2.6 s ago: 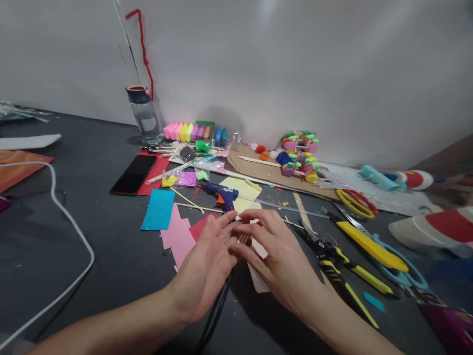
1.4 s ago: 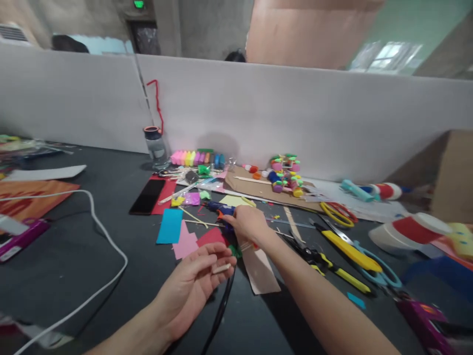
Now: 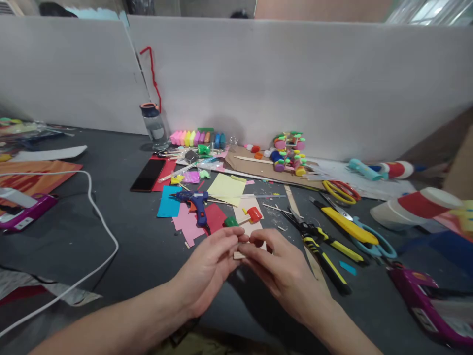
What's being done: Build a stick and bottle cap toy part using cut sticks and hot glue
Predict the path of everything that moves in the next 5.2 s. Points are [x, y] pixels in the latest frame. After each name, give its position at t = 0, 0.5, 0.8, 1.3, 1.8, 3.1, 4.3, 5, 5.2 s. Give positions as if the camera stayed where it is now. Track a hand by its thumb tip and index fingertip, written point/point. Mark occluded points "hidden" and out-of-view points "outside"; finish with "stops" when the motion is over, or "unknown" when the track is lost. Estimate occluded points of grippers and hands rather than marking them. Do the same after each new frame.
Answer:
small bundle of short cut sticks: [239, 254] [268, 242] [260, 246] [260, 241] [255, 240] stops
green and red bottle caps joined by sticks: [242, 220] [245, 222] [250, 236] [251, 236] [253, 238] [253, 238] [253, 235] [255, 245] [255, 246]
left hand: [241, 235]/[246, 232] [238, 234]/[238, 222] [247, 254]/[238, 243] [244, 248]/[239, 245] [242, 246]/[238, 250] [242, 248]/[239, 249] [239, 244]/[239, 243] stops
right hand: [247, 256]/[236, 252] [270, 236]/[268, 241] [263, 245]/[259, 248] [263, 245]/[255, 239] [257, 243]/[247, 236] [255, 240]/[250, 235] [258, 239]/[256, 226] [252, 240]/[249, 242] [252, 241]/[249, 242]

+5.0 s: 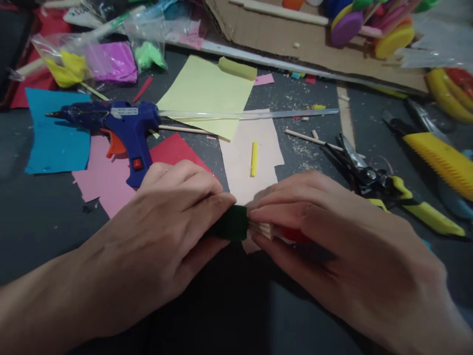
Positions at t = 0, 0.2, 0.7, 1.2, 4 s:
left hand: [228, 226]/[230, 220] [231, 226]/[234, 215] [231, 226]/[236, 211] [230, 227]/[235, 213] [248, 229]/[264, 222]
right hand: [262, 227]/[251, 227] [261, 227]/[251, 225] [258, 227]/[247, 224] [258, 232]/[251, 227] [300, 233]/[295, 219]

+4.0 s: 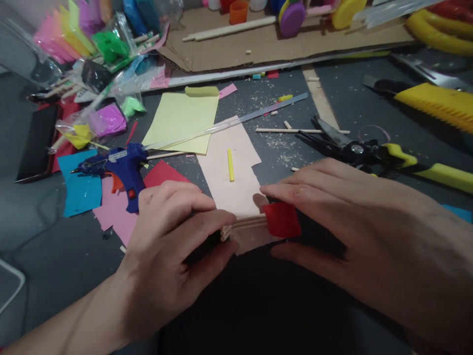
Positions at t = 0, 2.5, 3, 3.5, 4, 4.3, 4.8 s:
small bundle of short cut sticks: [226, 232] [227, 230] [217, 226] [217, 224] [216, 230] stops
green and red bottle caps joined by sticks: [248, 225] [248, 223] [239, 221] [240, 221] [232, 227] [216, 231] [217, 229]
left hand: [224, 231]/[234, 222] [215, 230]/[222, 216] [210, 227]/[217, 207] [212, 225]/[216, 206] [221, 232]/[223, 215] [218, 229]/[223, 214] [223, 233]/[223, 215]
right hand: [276, 226]/[272, 214] [265, 228]/[256, 227] unknown

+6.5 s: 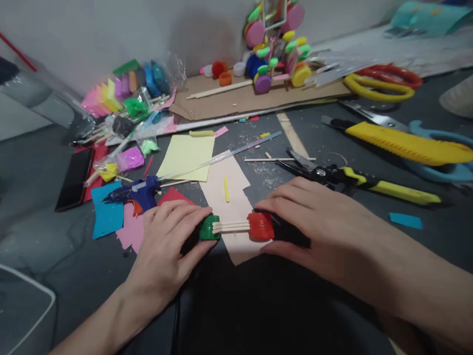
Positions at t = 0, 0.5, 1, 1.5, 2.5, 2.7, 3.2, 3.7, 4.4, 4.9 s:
small bundle of short cut sticks: [217, 228] [215, 216] [213, 210] hidden hidden hidden [212, 212] [212, 222] hidden hidden
green and red bottle caps joined by sticks: [236, 227] [236, 218] [230, 222] [231, 225] [229, 223] [229, 224] [229, 226] [230, 236] [221, 228] [223, 224]
left hand: [209, 232]/[211, 211] [202, 220]/[208, 202] [207, 209]/[202, 207] [212, 202]/[208, 208] [212, 202]/[205, 216] [212, 202]/[206, 215] [176, 194]/[180, 198] [182, 203]/[191, 200] [147, 308]/[159, 301] [138, 303]/[152, 294]
right hand: [264, 238]/[258, 214] [260, 228]/[266, 221] [250, 237]/[265, 236] [250, 237]/[262, 236] [244, 236]/[258, 235] [245, 237]/[260, 236] [241, 246]/[264, 238] [351, 122]/[336, 125] [237, 253]/[239, 228] [254, 205]/[256, 188]

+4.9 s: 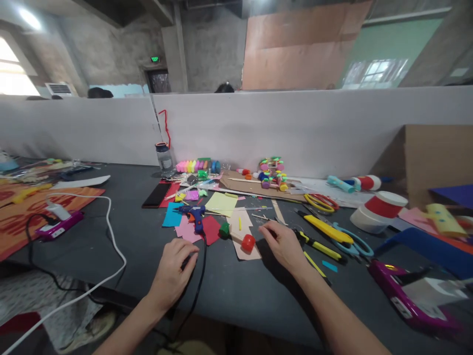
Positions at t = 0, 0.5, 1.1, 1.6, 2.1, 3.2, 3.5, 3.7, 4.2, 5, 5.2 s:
green and red bottle caps joined by sticks: [236, 239] [237, 236] [235, 236] [242, 247] [241, 246] [241, 244] [239, 246] [238, 245] [237, 246] [241, 241] [241, 241]
left hand: [194, 252]/[199, 253] [219, 233]/[227, 226] [230, 233]/[231, 221] [231, 244]/[237, 237] [239, 241]/[241, 242] [230, 253]/[231, 235] [228, 244]/[231, 236] [227, 242]/[231, 232] [225, 241]/[232, 228] [226, 215]/[230, 217] [251, 211]/[251, 214]
right hand: [254, 230]/[256, 225] [253, 232]/[254, 226] [248, 237]/[250, 230] [254, 243]/[251, 235] [254, 244]/[250, 235] [251, 243]/[251, 239] [246, 249]/[248, 241] [244, 250]/[249, 245] [264, 228]/[267, 224] [270, 228]/[268, 236] [259, 238]/[258, 247]

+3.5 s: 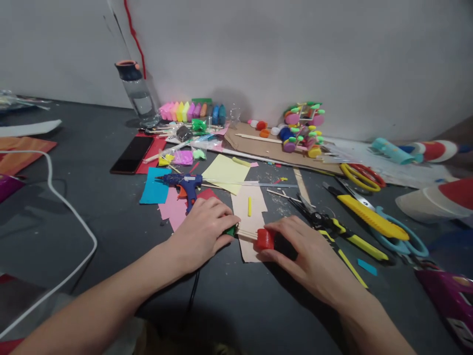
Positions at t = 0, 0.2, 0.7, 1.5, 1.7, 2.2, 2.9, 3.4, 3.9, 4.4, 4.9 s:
thin wooden stick: [285, 196] [285, 196] [285, 196] [285, 196] [285, 196] [285, 196] [300, 203] [298, 196] [312, 200] [338, 184] [338, 184]
left hand: [233, 237]/[238, 224] [232, 233]/[239, 218] [230, 231]/[240, 213] [238, 206]/[243, 208] [277, 195]/[274, 198] [289, 200]/[292, 191] [291, 202]/[293, 193] [288, 192]/[289, 182] [298, 166]/[295, 161] [222, 138]/[221, 131] [225, 174]/[225, 168]
right hand: [261, 248]/[263, 234] [259, 252]/[265, 240] [305, 232]/[305, 222] [307, 227]/[301, 237] [288, 244]/[284, 254] [275, 281]/[282, 291] [274, 270]/[276, 280] [293, 251]/[291, 264] [333, 210]/[314, 210] [318, 201]/[308, 198] [311, 203]/[301, 206]

